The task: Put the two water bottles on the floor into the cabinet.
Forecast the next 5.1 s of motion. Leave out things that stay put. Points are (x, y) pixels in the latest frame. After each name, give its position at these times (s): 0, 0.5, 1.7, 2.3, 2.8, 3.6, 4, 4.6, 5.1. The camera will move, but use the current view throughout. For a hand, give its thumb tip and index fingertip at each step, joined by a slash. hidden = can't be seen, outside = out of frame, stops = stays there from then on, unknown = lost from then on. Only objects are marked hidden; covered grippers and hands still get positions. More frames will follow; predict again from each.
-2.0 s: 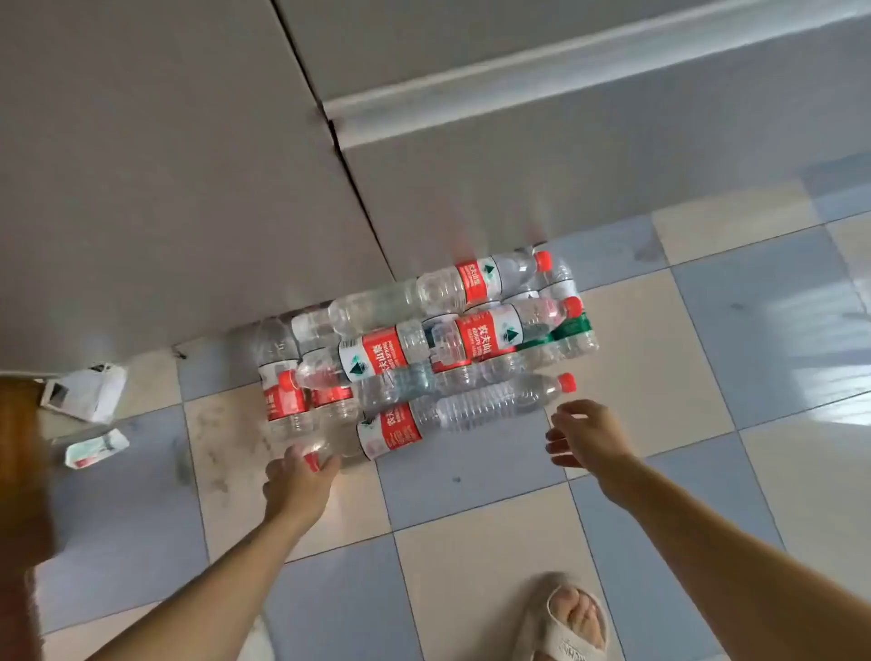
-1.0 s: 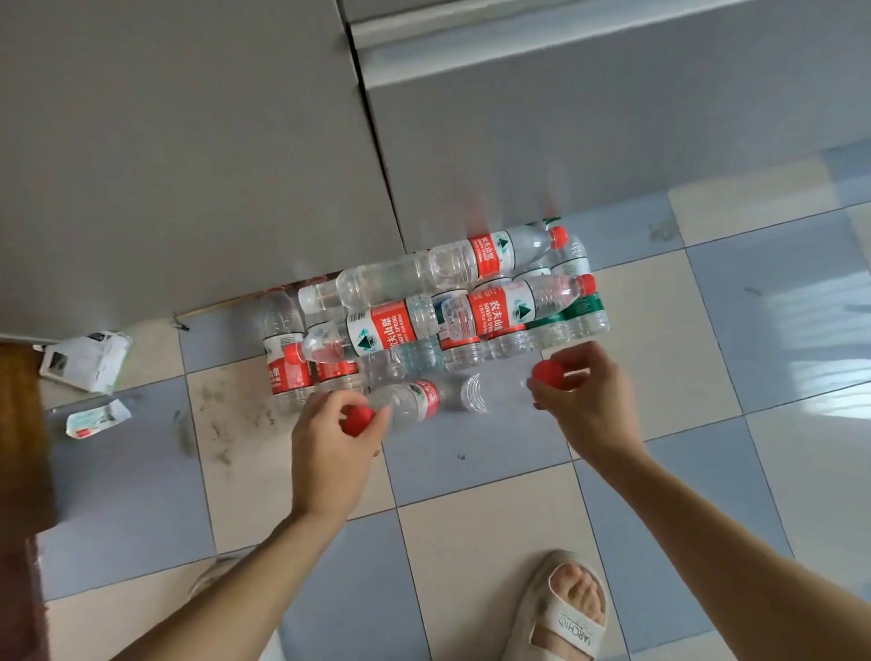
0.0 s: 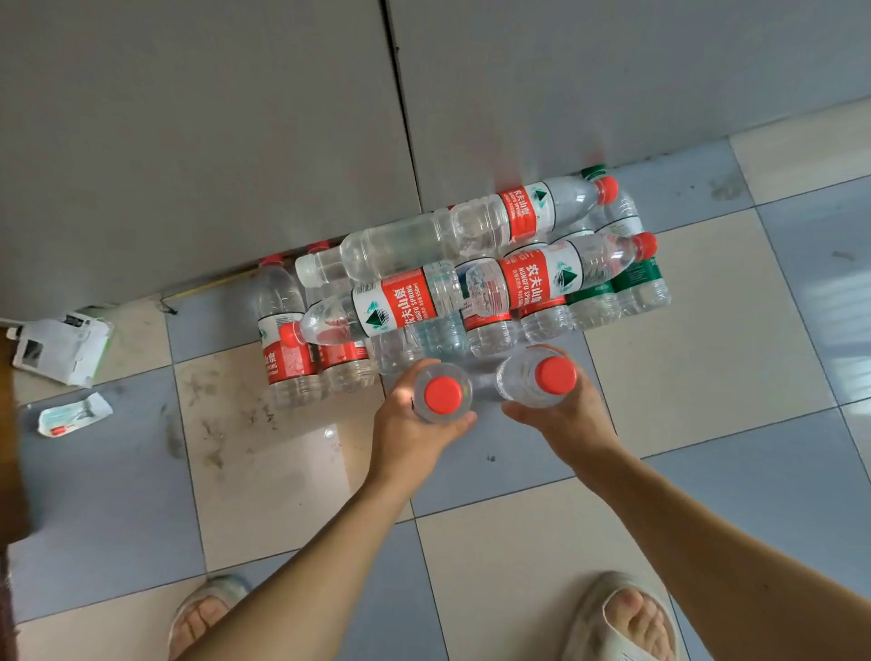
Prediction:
red-label water bottle: (442, 393) (406, 286) hidden hidden hidden hidden hidden hidden hidden
unlabeled red-cap bottle: (535, 376) (665, 283) hidden hidden hidden hidden hidden hidden hidden
left hand: (475, 418)/(446, 373) (492, 360)/(421, 295) unknown
right hand: (504, 411)/(520, 361) (568, 387)/(596, 276) unknown

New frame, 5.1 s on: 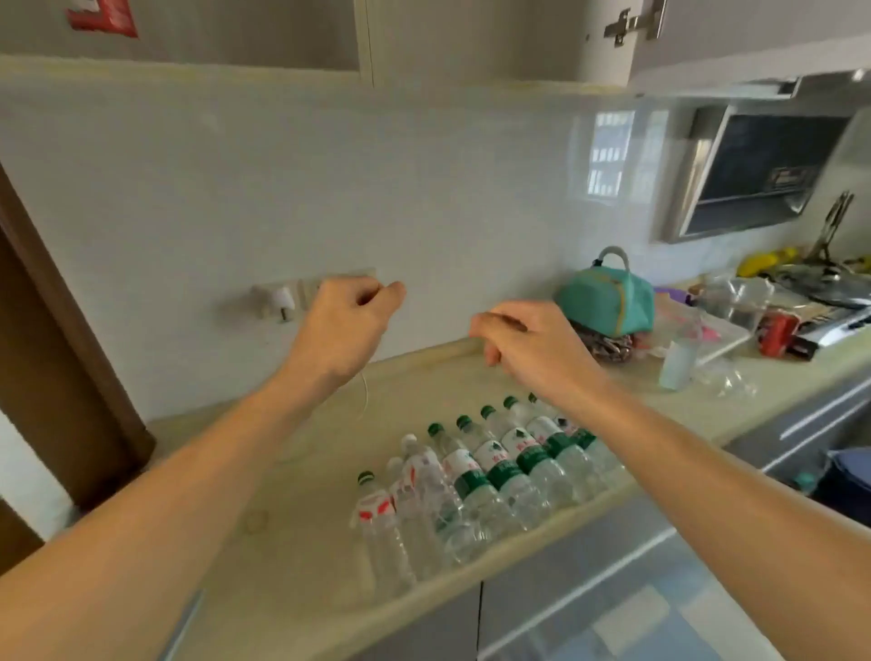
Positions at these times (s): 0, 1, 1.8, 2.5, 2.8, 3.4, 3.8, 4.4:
left hand: (400, 285)/(368, 322) outside outside outside outside outside outside outside
right hand: (472, 318)/(478, 353) outside outside outside outside outside outside outside

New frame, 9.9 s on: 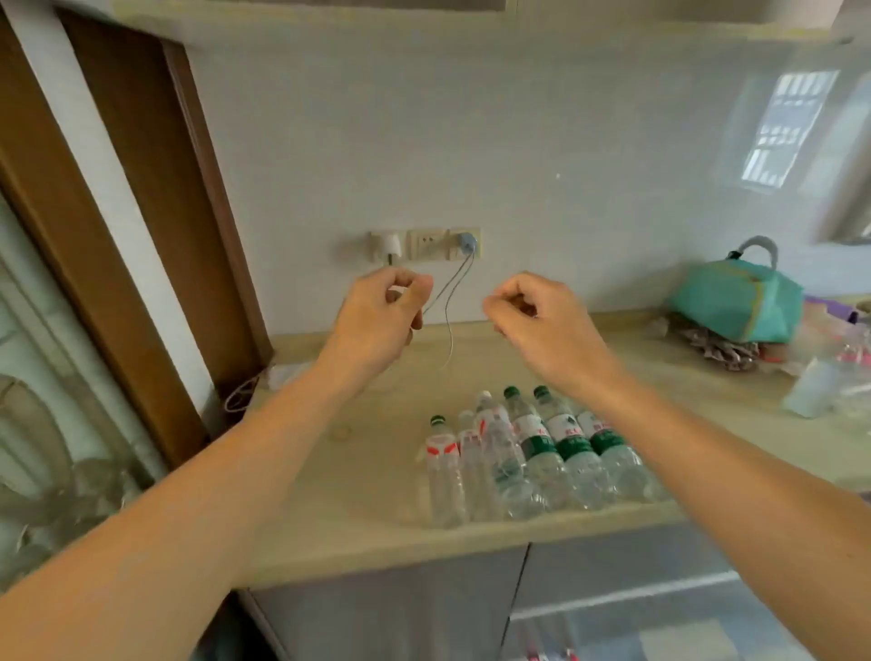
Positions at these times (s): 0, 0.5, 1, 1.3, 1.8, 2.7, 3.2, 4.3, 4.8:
left hand: (425, 274)/(429, 294) (481, 600)/(483, 618) outside outside outside outside outside outside outside
right hand: (487, 303)/(489, 322) (548, 609)/(542, 600) outside outside outside outside outside outside outside

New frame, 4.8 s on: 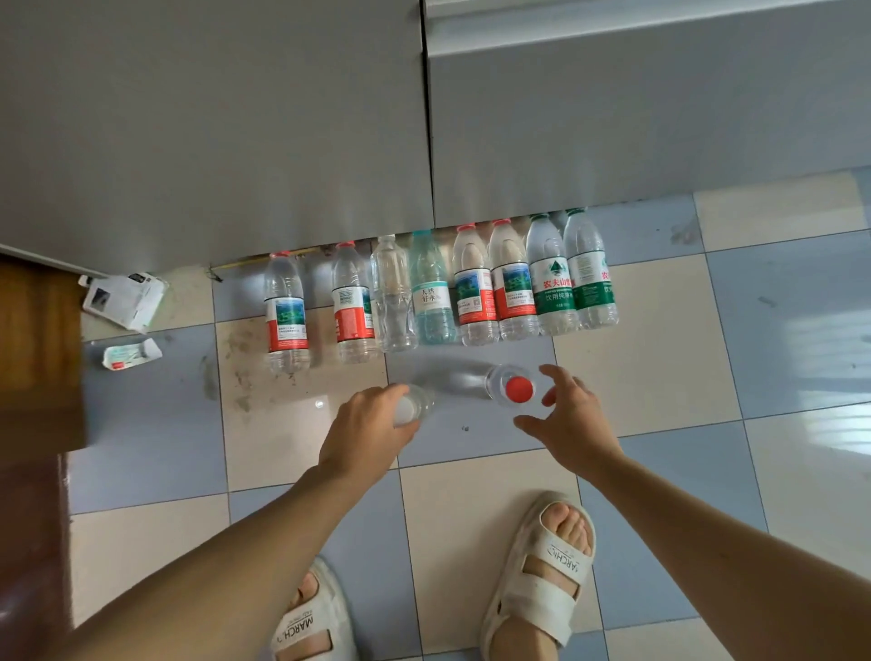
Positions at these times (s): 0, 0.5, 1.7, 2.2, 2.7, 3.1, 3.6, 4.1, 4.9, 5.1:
left hand: (416, 420)/(408, 391) (437, 429)/(404, 386) unknown
right hand: (513, 418)/(539, 365) (498, 413)/(513, 360) unknown

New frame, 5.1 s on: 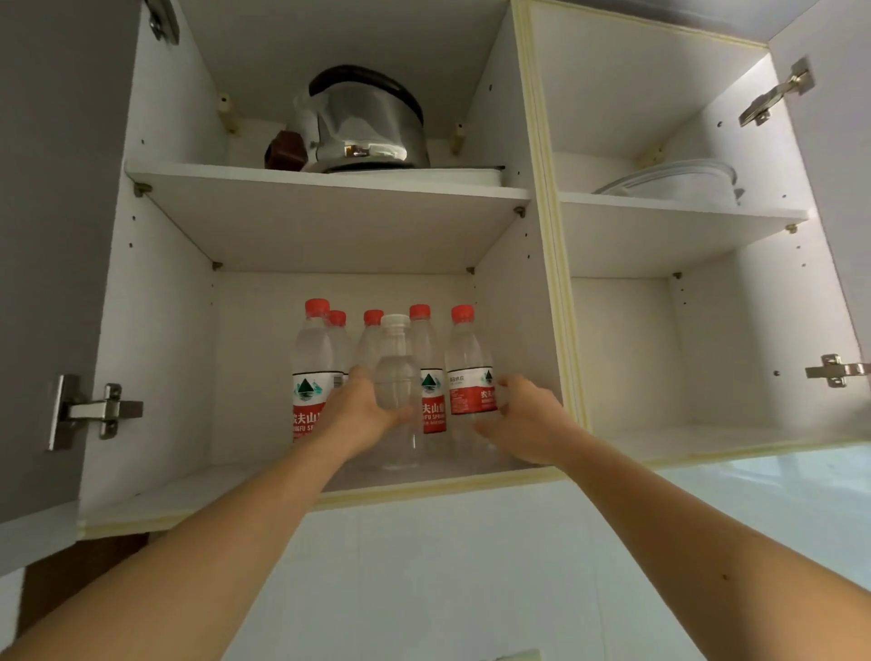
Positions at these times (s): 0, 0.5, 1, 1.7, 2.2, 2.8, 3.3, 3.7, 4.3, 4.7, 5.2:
left hand: (416, 410)/(376, 381) (530, 414)/(494, 392) outside unknown
right hand: (471, 421)/(489, 394) (656, 511)/(633, 475) outside unknown

